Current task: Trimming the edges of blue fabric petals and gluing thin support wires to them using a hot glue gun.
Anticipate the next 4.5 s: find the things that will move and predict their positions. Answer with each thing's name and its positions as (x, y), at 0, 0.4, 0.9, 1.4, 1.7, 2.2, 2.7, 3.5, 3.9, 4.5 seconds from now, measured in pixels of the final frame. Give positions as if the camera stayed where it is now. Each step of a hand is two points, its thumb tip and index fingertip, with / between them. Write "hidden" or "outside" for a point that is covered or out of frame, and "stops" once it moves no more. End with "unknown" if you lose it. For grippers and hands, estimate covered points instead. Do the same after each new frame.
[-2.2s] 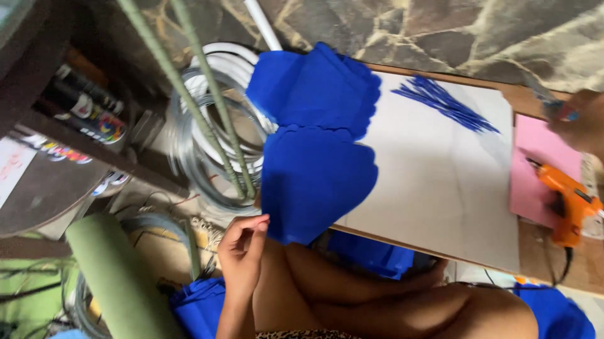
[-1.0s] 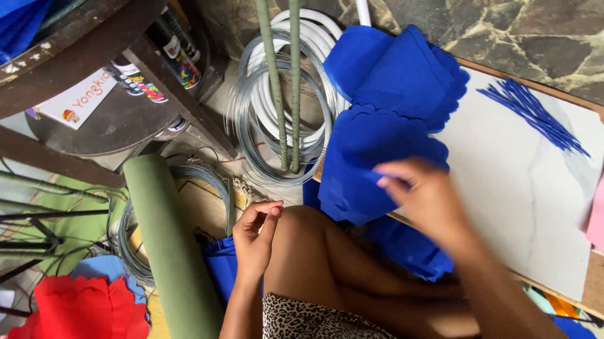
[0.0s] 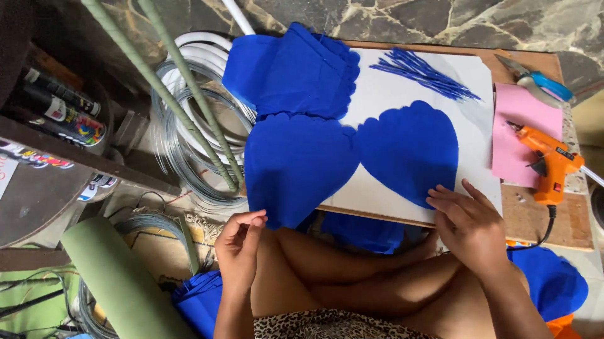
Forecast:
thin blue support wire: hidden hidden hidden (414, 73) (358, 162) (380, 180) (378, 188) stops
left hand: (260, 222)/(262, 215) (262, 223)/(265, 215) (230, 221)/(232, 214) (272, 200)/(278, 189) (368, 172)/(359, 148) (387, 187)/(385, 173) (347, 161)/(348, 150) (354, 164)/(352, 150) (370, 174)/(365, 159) (362, 168)/(356, 152)
right hand: (440, 208)/(432, 203) (459, 113)/(455, 107) (448, 52)/(457, 61) (428, 84)/(420, 76) (373, 177)/(370, 170) (387, 194)/(387, 190) (392, 199)/(389, 196) (402, 194)/(397, 195) stops

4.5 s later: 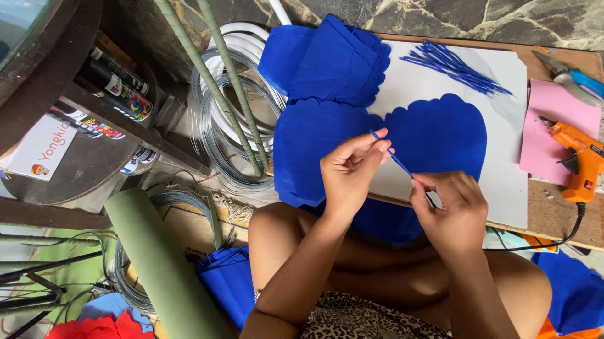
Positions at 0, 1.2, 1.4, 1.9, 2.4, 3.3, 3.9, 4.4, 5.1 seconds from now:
thin blue support wire: (404, 169) (383, 142) (382, 142) (383, 143) (379, 154) (388, 165) (385, 173) outside (425, 149)
left hand: (387, 147)/(383, 132) (408, 169)/(407, 159) (406, 168)/(405, 157) (407, 170)/(407, 158) (388, 159)/(387, 146) (386, 164)/(388, 153) (388, 170)/(390, 159) (421, 181)/(421, 171) (421, 167)/(414, 141)
right hand: (421, 178)/(418, 177) (417, 192)/(417, 184) (416, 191)/(416, 185) (415, 191)/(418, 185) (416, 190)/(420, 185) (412, 189)/(412, 181) (408, 208)/(408, 200) (566, 223)/(597, 221) (438, 173)/(438, 167)

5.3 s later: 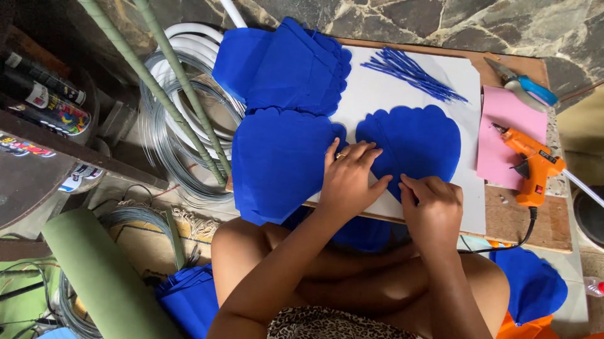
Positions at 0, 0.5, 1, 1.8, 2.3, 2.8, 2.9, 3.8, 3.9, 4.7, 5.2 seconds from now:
thin blue support wire: (390, 160) (388, 161) (392, 176) (396, 171) (398, 159) (383, 170) (382, 169) (389, 171) (391, 170) (396, 169) (394, 165)
left hand: (387, 178)/(379, 152) (386, 177)/(385, 147) (390, 174)/(384, 148) (393, 172)/(388, 149) (375, 157)/(381, 136) (363, 154)/(376, 150) (363, 155)/(375, 151) (381, 163)/(391, 155) (384, 162)/(394, 155) (390, 173)/(390, 155) (391, 168)/(393, 146)
right hand: (405, 184)/(404, 179) (412, 191)/(411, 184) (420, 225)/(423, 214) (410, 203)/(415, 196) (418, 205)/(421, 190) (410, 218)/(409, 208) (410, 219)/(409, 209) (411, 222)/(410, 211) (410, 222)/(409, 211) (420, 199)/(418, 195) (416, 200)/(415, 199)

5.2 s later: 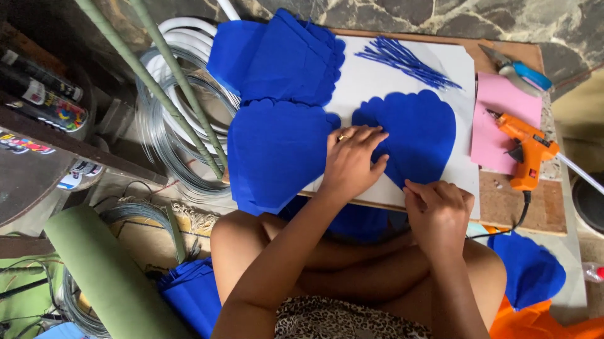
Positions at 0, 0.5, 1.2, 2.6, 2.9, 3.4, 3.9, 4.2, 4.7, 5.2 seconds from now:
orange hot glue gun: (528, 144) (528, 144) (528, 144) (533, 141) (577, 138) (558, 130) (424, 127) (424, 128) (424, 130) (414, 138)
right hand: (410, 188)/(409, 186) (418, 203)/(419, 194) (411, 192)/(411, 192) (533, 169)/(560, 164) (577, 170)/(584, 152) (573, 162)/(558, 146) (426, 141)/(440, 138) (428, 140)/(454, 136) (434, 144)/(455, 145) (427, 151)/(435, 146)

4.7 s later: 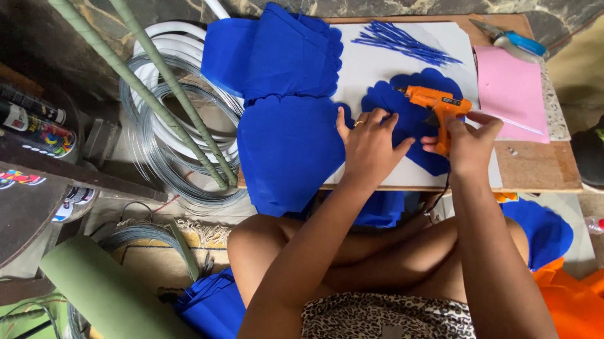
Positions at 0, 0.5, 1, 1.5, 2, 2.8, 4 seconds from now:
orange hot glue gun: (442, 105) (432, 116) (434, 118) (437, 118) (438, 119) (435, 117) (473, 90)
right hand: (451, 119)/(472, 118) (446, 127)/(452, 121) (447, 132)/(451, 122) (448, 133)/(452, 124) (447, 133)/(452, 123) (441, 132)/(449, 121) (464, 110)/(467, 106)

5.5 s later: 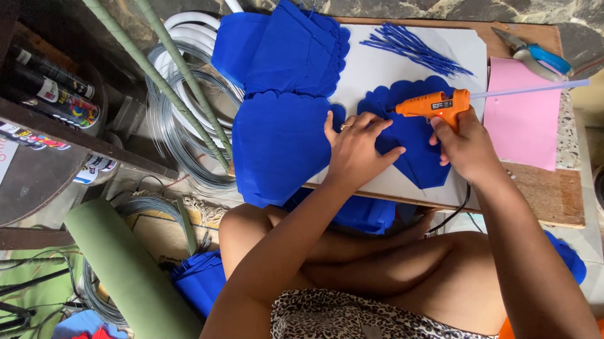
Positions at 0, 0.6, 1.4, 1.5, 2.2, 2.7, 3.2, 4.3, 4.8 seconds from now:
orange hot glue gun: (439, 107) (443, 114) (442, 116) (442, 116) (449, 128) (453, 134) (460, 139) (482, 173) (487, 186)
left hand: (402, 149)/(389, 124) (402, 148)/(389, 124) (402, 149)/(380, 114) stops
right hand: (437, 120)/(444, 120) (441, 128)/(447, 125) (442, 130)/(448, 126) (441, 129)/(447, 123) (446, 143)/(454, 141) (454, 150)/(453, 142) (456, 157)/(461, 150) (483, 196)/(488, 200) (488, 209)/(499, 203)

